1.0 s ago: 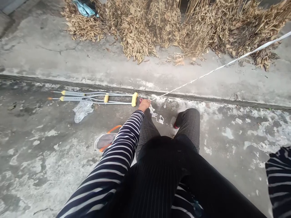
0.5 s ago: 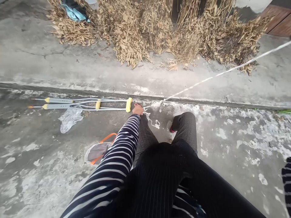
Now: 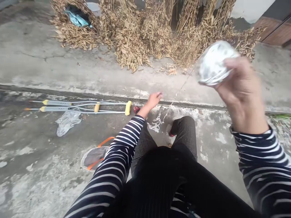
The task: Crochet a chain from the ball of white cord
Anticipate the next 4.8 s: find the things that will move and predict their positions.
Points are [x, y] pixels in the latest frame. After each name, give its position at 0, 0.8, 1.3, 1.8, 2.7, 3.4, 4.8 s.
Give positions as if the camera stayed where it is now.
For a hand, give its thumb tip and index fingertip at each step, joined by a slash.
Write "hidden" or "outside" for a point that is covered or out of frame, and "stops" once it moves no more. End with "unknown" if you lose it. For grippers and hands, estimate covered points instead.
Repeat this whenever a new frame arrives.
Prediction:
ball of white cord: [216, 63] [187, 116] [232, 107] [251, 90] [191, 112] [193, 102] [189, 121]
left hand: [162, 97]/[163, 94] [170, 101]/[170, 106] [167, 106]/[166, 110] [157, 109]/[159, 106] [179, 102]/[179, 106] [170, 109]/[162, 117] [178, 102]/[178, 104]
right hand: [212, 68]/[212, 55] [192, 115]/[186, 106] [258, 107]/[237, 80] [273, 89]/[239, 56] [194, 114]/[188, 103] [189, 107]/[193, 97] [193, 119]/[183, 113]

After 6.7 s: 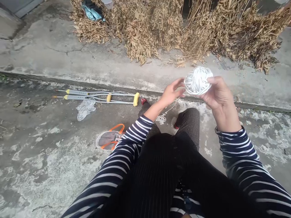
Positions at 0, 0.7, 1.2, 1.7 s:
ball of white cord: [198, 81] [222, 60] [194, 67] [178, 97]
left hand: [185, 89]/[187, 80] [180, 105]/[177, 110] [182, 91]/[179, 98] [171, 86]/[172, 89]
right hand: [204, 78]/[194, 72] [226, 54]/[221, 53] [187, 73]/[196, 57] [177, 98]/[176, 89]

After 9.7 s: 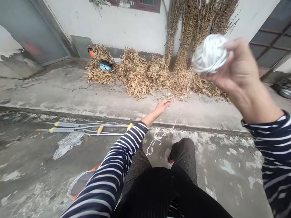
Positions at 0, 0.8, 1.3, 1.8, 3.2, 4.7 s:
ball of white cord: [211, 54] [208, 84] [216, 80] [225, 74] [180, 130] [178, 129]
left hand: [169, 104]/[171, 102] [161, 123]/[160, 127] [151, 119]/[149, 122] [160, 114]/[161, 112] [169, 127]/[171, 122] [158, 115]/[160, 119]
right hand: [222, 45]/[206, 36] [217, 79]/[208, 74] unknown

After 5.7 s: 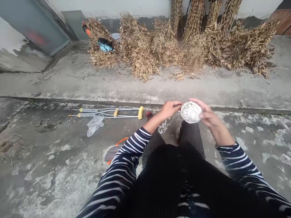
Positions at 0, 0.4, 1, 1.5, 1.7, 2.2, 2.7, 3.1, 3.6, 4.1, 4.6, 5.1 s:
ball of white cord: [191, 112] [190, 117] [202, 98] [194, 104] [194, 104] [194, 87] [187, 88] [184, 97] [191, 82] [197, 74] [194, 78] [193, 78]
left hand: [181, 107]/[183, 106] [167, 99]/[168, 102] [166, 104]/[168, 102] [185, 99]/[186, 101] [181, 97]/[182, 100] [174, 105]/[176, 107] [181, 117]/[181, 119] [175, 109]/[176, 111] [173, 109]/[172, 112] [172, 108]/[173, 102] [185, 94]/[184, 97] [174, 107]/[173, 108]
right hand: [194, 116]/[186, 100] [198, 123]/[186, 102] [207, 98]/[196, 83] [200, 104]/[186, 95] [199, 104]/[186, 93] [194, 88]/[196, 78] [183, 91]/[193, 82] [180, 99]/[188, 91] [188, 86]/[199, 73] [193, 80]/[202, 59] [193, 80]/[194, 68] [193, 80]/[193, 73]

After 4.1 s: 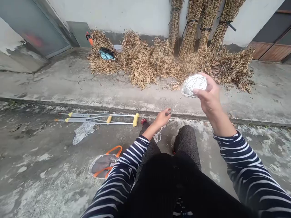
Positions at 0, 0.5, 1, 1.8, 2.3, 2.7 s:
ball of white cord: [194, 85] [191, 89] [190, 89] [187, 92] [195, 84] [195, 82]
left hand: [170, 116]/[172, 110] [183, 102]/[182, 106] [172, 114]/[171, 115] [179, 103]/[179, 100] [173, 119]/[171, 122] [159, 105]/[161, 108]
right hand: [191, 90]/[198, 74] [191, 90]/[192, 81] [191, 90]/[190, 85] [188, 93]/[186, 85] [197, 86]/[195, 76] [196, 82]/[195, 73]

